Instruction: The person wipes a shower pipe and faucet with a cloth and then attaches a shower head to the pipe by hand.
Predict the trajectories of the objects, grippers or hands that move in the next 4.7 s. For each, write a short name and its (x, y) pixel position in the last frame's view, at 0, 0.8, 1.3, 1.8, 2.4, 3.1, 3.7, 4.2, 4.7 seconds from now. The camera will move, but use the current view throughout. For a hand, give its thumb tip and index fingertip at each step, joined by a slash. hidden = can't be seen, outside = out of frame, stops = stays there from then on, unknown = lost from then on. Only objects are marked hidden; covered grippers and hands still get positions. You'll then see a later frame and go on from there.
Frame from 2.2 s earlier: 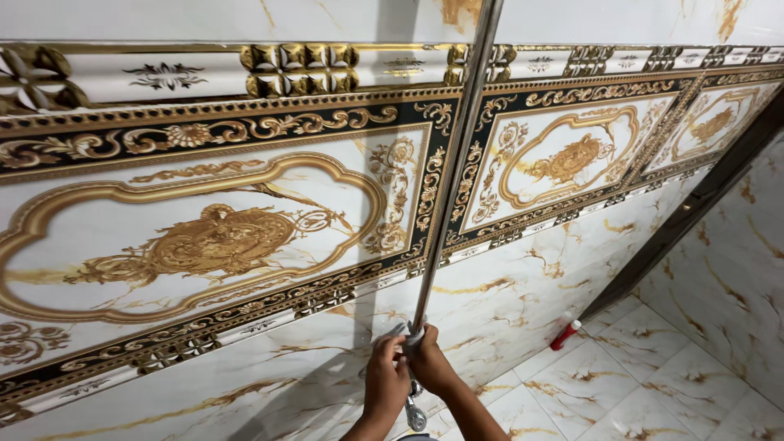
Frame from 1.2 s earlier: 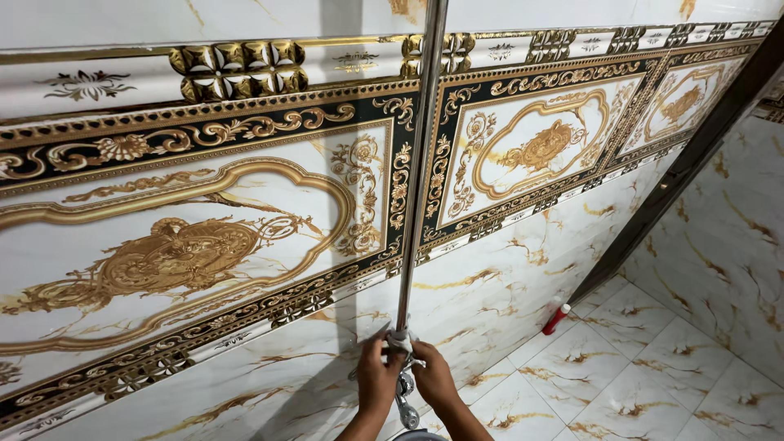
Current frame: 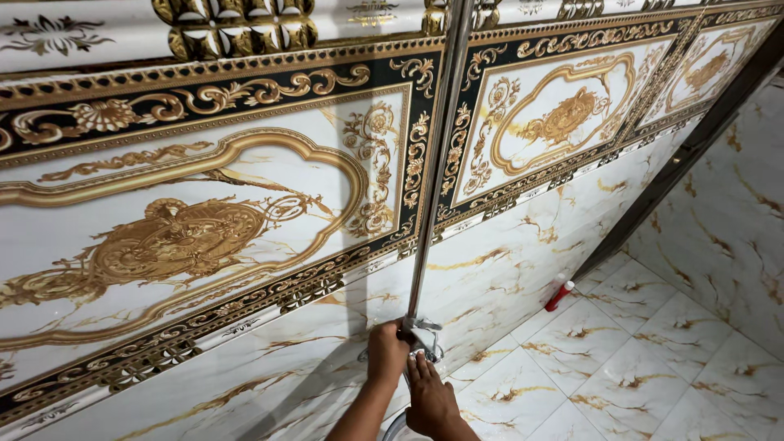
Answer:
grey cleaning cloth: (420, 333) (417, 332) (419, 333) (421, 320) (421, 319) (429, 296) (424, 313) (435, 268) (433, 261)
left hand: (405, 334)/(408, 324) (405, 333)/(404, 324) (404, 338)/(405, 326) (405, 325)/(408, 311) (409, 324)/(406, 320) (416, 311)/(414, 303) (411, 321)/(411, 318) (423, 281)/(415, 277) (421, 272)/(416, 266)
right hand: (414, 410)/(414, 358) (410, 408)/(412, 358) (412, 406)/(412, 361) (412, 404)/(412, 358) (414, 403)/(413, 358) (417, 395)/(413, 364) (424, 335)/(428, 332) (437, 294)/(438, 285) (423, 294)/(425, 277)

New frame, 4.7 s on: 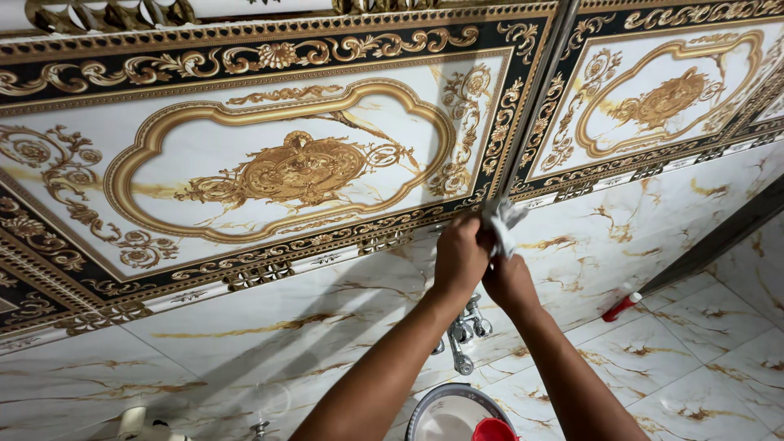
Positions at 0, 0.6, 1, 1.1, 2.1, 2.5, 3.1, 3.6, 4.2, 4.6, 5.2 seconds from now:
grey cleaning cloth: (501, 223) (518, 181) (548, 105) (553, 95) (547, 94) (549, 86) (529, 124) outside (554, 60) (514, 158) (560, 51)
left hand: (489, 231)/(484, 226) (504, 198)/(499, 180) (551, 124)/(520, 93) (556, 115)/(524, 76) (533, 116)/(520, 68) (544, 101)/(524, 54) (534, 129)/(517, 100) outside (563, 78)/(538, 48) (520, 165)/(506, 156) (571, 66)/(552, 57)
right hand: (483, 260)/(487, 245) (481, 223)/(490, 206) (470, 226)/(474, 212) (470, 226)/(475, 211) (498, 168)/(510, 154) (497, 165)/(507, 153) (490, 180)/(501, 169) (490, 163)/(515, 164) (482, 193)/(492, 184) (489, 216)/(495, 210) (487, 219)/(495, 217)

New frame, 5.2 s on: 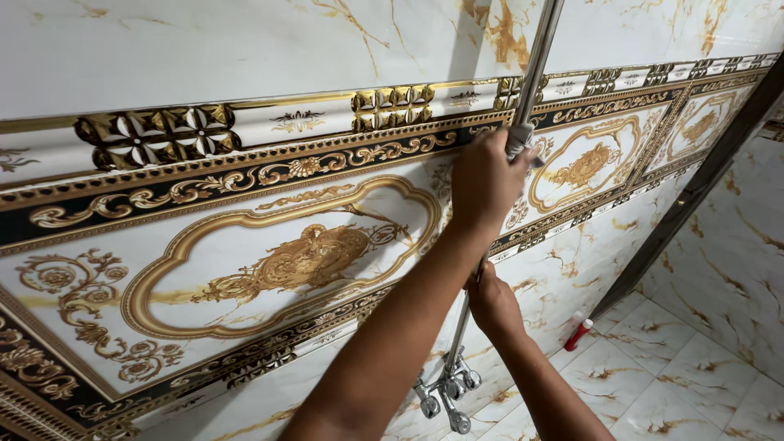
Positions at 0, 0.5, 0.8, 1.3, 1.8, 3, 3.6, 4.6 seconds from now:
grey cleaning cloth: (521, 143) (479, 265) (499, 247) (481, 232) (481, 230) (472, 246) (484, 203) (483, 203)
left hand: (531, 154)/(514, 147) (484, 272)/(466, 252) (488, 276)/(485, 244) (472, 254)/(467, 226) (464, 275)/(471, 256) (467, 306)/(461, 305) stops
right hand: (470, 275)/(474, 272) (469, 296)/(471, 287) (513, 283)/(514, 260) (497, 226)/(492, 216) (478, 236)/(481, 231) (463, 243)/(468, 235) (479, 206)/(485, 202) (473, 217)/(501, 207)

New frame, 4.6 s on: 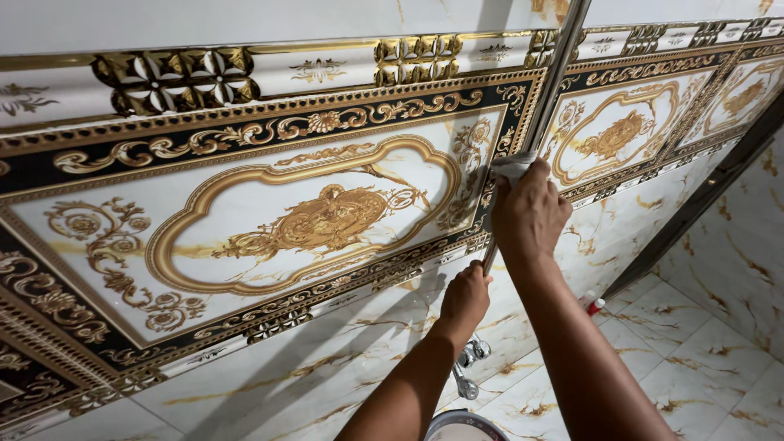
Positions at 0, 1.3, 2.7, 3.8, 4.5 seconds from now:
grey cleaning cloth: (513, 170) (490, 219) (493, 221) (508, 186) (504, 178)
right hand: (501, 185)/(532, 174) (482, 224)/(505, 217) (490, 221)/(508, 216) (500, 195)/(525, 182) (500, 177)/(514, 168)

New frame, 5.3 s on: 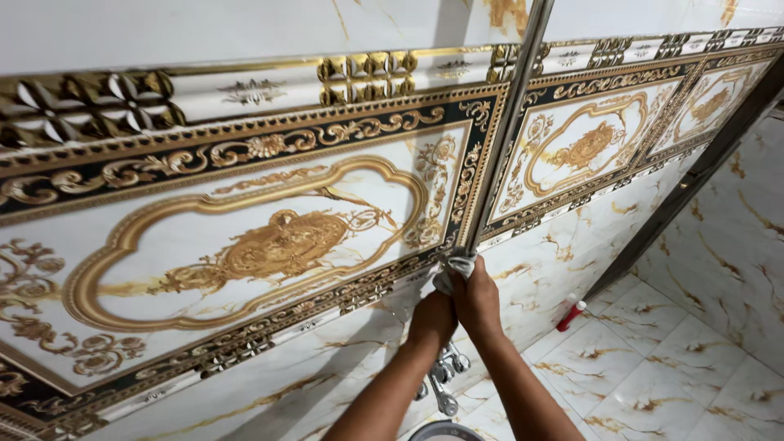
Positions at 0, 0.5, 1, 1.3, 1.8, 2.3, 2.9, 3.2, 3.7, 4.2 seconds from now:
grey cleaning cloth: (454, 268) (454, 285) (440, 344) (426, 352) (444, 361) (418, 359) (424, 357) (423, 364) (424, 364) (415, 370)
left hand: (452, 308)/(451, 315) (440, 323)/(442, 316) (430, 358)/(427, 343) (441, 359)/(429, 359) (449, 378)/(448, 374) (422, 372)/(419, 364) (431, 366)/(425, 365) (427, 380)/(424, 376) (424, 373)/(421, 371) (410, 386)/(409, 379)
right hand: (453, 270)/(460, 258) (451, 286)/(454, 276) (443, 360)/(445, 343) (452, 391)/(442, 359) (463, 409)/(459, 376) (460, 406)/(450, 368) (456, 408)/(448, 366) (457, 410)/(446, 367) (452, 406)/(446, 365) (442, 413)/(431, 370)

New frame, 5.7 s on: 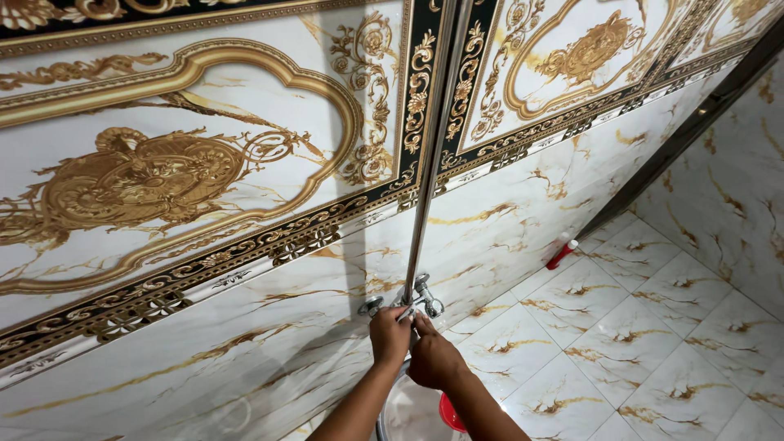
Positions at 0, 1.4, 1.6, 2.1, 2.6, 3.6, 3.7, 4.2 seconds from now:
left hand: (408, 317)/(405, 309) (403, 329)/(405, 311) (398, 330)/(397, 302) (396, 345)/(397, 313) (393, 347)/(396, 313) (394, 336)/(398, 314) stops
right hand: (415, 360)/(413, 338) (409, 324)/(420, 302) (407, 318)/(422, 304) (411, 320)/(423, 314) (423, 303)/(427, 309) (410, 315)/(426, 302) (408, 320)/(424, 304) (423, 303)/(432, 304)

